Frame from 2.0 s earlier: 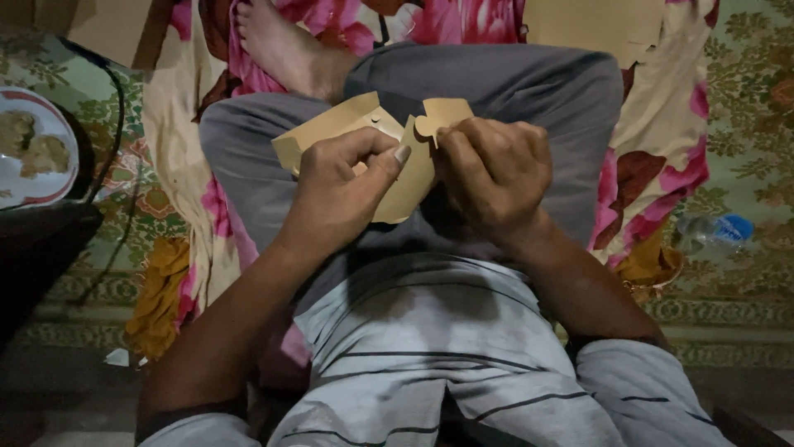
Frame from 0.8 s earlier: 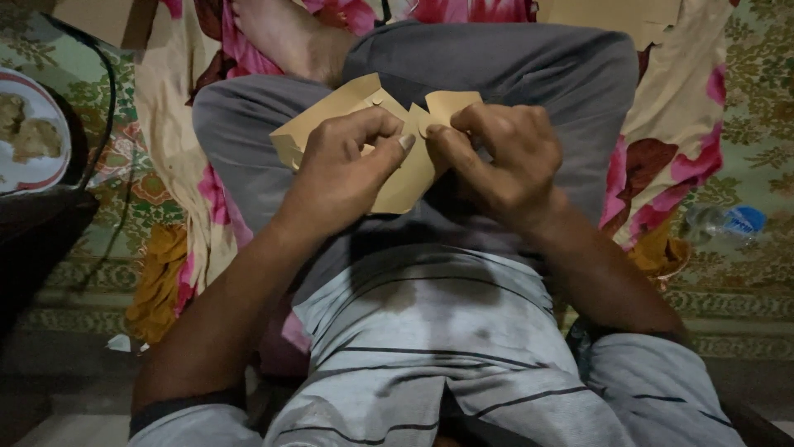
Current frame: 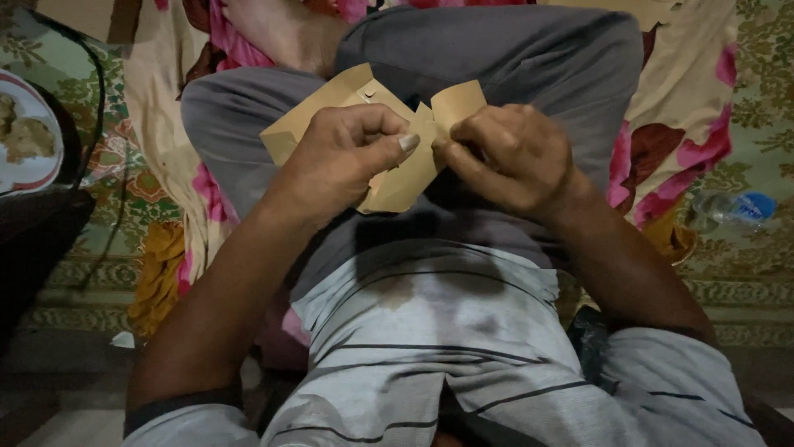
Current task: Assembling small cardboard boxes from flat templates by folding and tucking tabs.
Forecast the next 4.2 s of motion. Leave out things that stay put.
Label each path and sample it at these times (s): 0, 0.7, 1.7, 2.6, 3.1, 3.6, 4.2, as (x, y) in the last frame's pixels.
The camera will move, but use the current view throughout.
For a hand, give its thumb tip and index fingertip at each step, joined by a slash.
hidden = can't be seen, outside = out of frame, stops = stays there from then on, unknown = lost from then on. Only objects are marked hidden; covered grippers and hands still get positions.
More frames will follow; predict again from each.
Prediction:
brown cardboard clamshell box: (376, 137) (381, 138) (381, 140) (401, 118) (403, 144) stops
left hand: (404, 143)/(412, 146) (415, 155)/(427, 142) (435, 168)/(436, 168) (439, 184)/(427, 188) (426, 202)/(429, 196) (422, 194)/(426, 202) (425, 207)/(430, 199)
right hand: (445, 137)/(438, 144) (454, 155)/(450, 156) (449, 170)/(450, 118) (496, 183)/(496, 159) (427, 207)/(441, 183) (433, 197)/(442, 183) (440, 199)/(436, 189)

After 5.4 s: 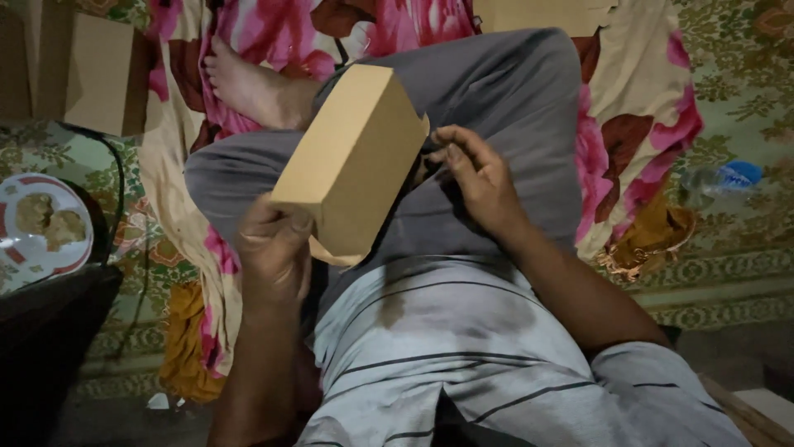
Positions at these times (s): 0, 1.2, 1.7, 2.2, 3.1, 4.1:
brown cardboard clamshell box: (354, 161) (380, 197) (365, 152) (380, 157) (414, 159) (414, 148)
left hand: (307, 207)/(303, 196) (385, 283)/(394, 301) (319, 243)/(318, 235) (281, 201)/(252, 175) (345, 162)/(336, 185) (331, 181)/(336, 164)
right hand: (451, 147)/(439, 133) (401, 138)/(409, 150) (418, 106)/(430, 118) (448, 136)/(441, 133) (481, 163)/(478, 163) (487, 161)/(478, 159)

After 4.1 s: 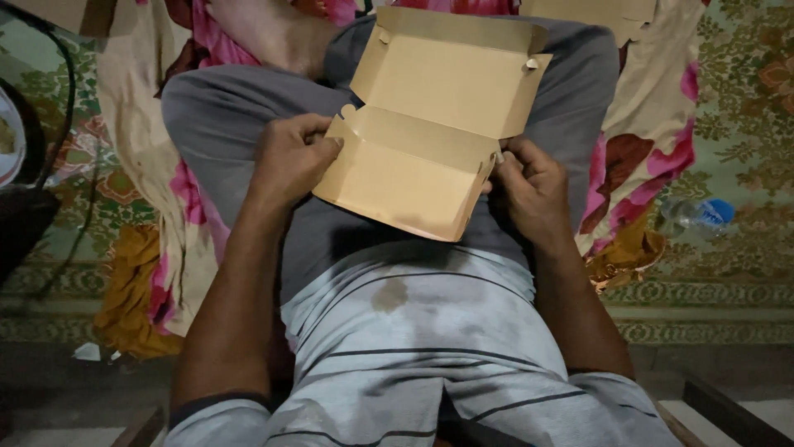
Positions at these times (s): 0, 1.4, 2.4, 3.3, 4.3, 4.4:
brown cardboard clamshell box: (431, 124) (393, 150) (395, 153) (372, 95) (387, 99) (390, 97)
left hand: (333, 141)/(340, 124) (320, 142)/(342, 153) (376, 227)/(365, 243) (419, 179)/(417, 155) (380, 128)/(394, 157) (386, 130)/(395, 167)
right hand: (503, 153)/(493, 149) (490, 308)/(485, 263) (504, 117)/(498, 102) (463, 120)/(471, 87) (446, 181)/(426, 149) (442, 182)/(429, 142)

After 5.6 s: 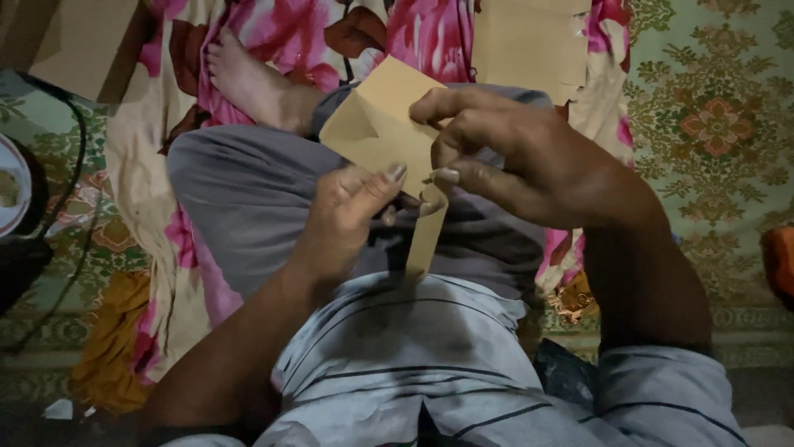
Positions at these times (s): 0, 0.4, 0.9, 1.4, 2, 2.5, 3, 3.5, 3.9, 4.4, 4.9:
brown cardboard clamshell box: (387, 139) (376, 132) (370, 129) (366, 135) (365, 146) (364, 145) (361, 145) (363, 145) (358, 143) (369, 151) (365, 154)
left hand: (401, 171)/(405, 206) (411, 187)/(421, 177) (399, 184)/(406, 181) (381, 172)/(388, 198) (396, 185)/(403, 176) (380, 181)/(380, 216) (387, 184)/(390, 210) (375, 172)/(390, 207) (367, 173)/(380, 214) (389, 188)/(399, 221) (387, 191)/(396, 220)
right hand: (444, 175)/(446, 172) (425, 156)/(430, 158) (418, 174)/(424, 164) (422, 167)/(428, 172) (413, 180)/(412, 166) (422, 176)/(428, 176) (412, 176)/(425, 179) (409, 178)/(414, 171) (414, 174)/(417, 160) (418, 157)/(421, 161) (413, 163)/(408, 159)

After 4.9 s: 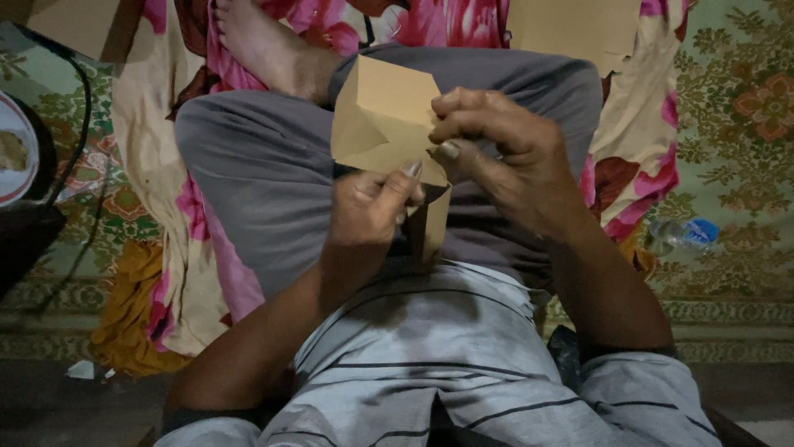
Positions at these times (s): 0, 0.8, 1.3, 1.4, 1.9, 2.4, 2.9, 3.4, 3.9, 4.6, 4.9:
brown cardboard clamshell box: (390, 130) (390, 131) (383, 132) (379, 133) (371, 136) (369, 139) (366, 140) (368, 140) (369, 136) (352, 139) (346, 146)
left hand: (411, 172)/(419, 204) (415, 164)/(418, 207) (406, 156)/(401, 135) (405, 157)/(400, 129) (377, 153)/(384, 130) (373, 136)/(380, 122) (387, 140)/(377, 110) (400, 142)/(389, 113) (405, 135)/(399, 128) (357, 135)/(346, 118) (325, 131)/(325, 115)
right hand: (443, 143)/(438, 137) (432, 148)/(437, 138) (445, 129)/(438, 121) (444, 133)/(432, 123) (430, 146)/(426, 129) (415, 147)/(423, 122) (417, 143)/(420, 117) (415, 140)/(425, 147) (416, 160)/(422, 175) (427, 155)/(422, 159) (454, 111)/(450, 118)

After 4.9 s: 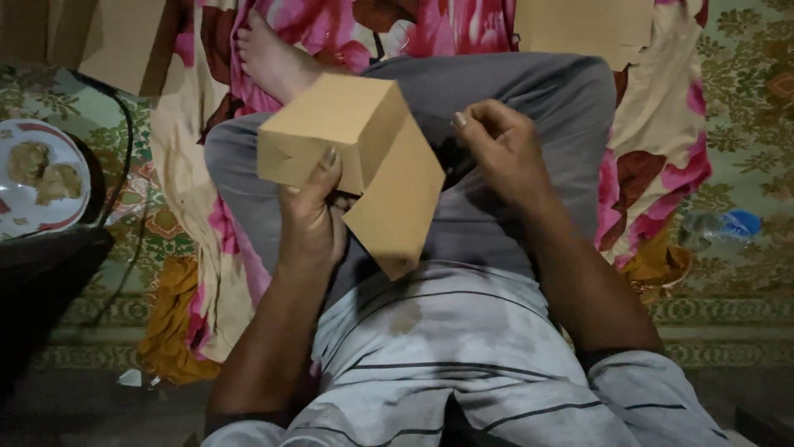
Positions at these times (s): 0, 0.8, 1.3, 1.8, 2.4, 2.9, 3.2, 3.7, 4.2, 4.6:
brown cardboard clamshell box: (354, 159) (340, 180) (384, 195) (391, 199) (399, 191) (387, 198) (405, 190) (336, 255) (335, 292) (336, 298)
left hand: (333, 146)/(333, 132) (302, 203)/(303, 166) (325, 215)/(352, 204) (315, 224)/(333, 195) (302, 207)/(311, 140) (240, 195)/(244, 143) (200, 173)/(219, 151) (206, 257)/(238, 157) (260, 259)/(283, 218) (263, 258)/(273, 202)
right hand: (459, 118)/(456, 125) (441, 127)/(435, 133) (468, 109)/(442, 141) (487, 129)/(468, 148) (487, 175)/(489, 202) (465, 193)/(467, 201) (437, 174)/(450, 183) (332, 253)/(387, 231) (315, 288)/(359, 265) (331, 219)/(323, 223)

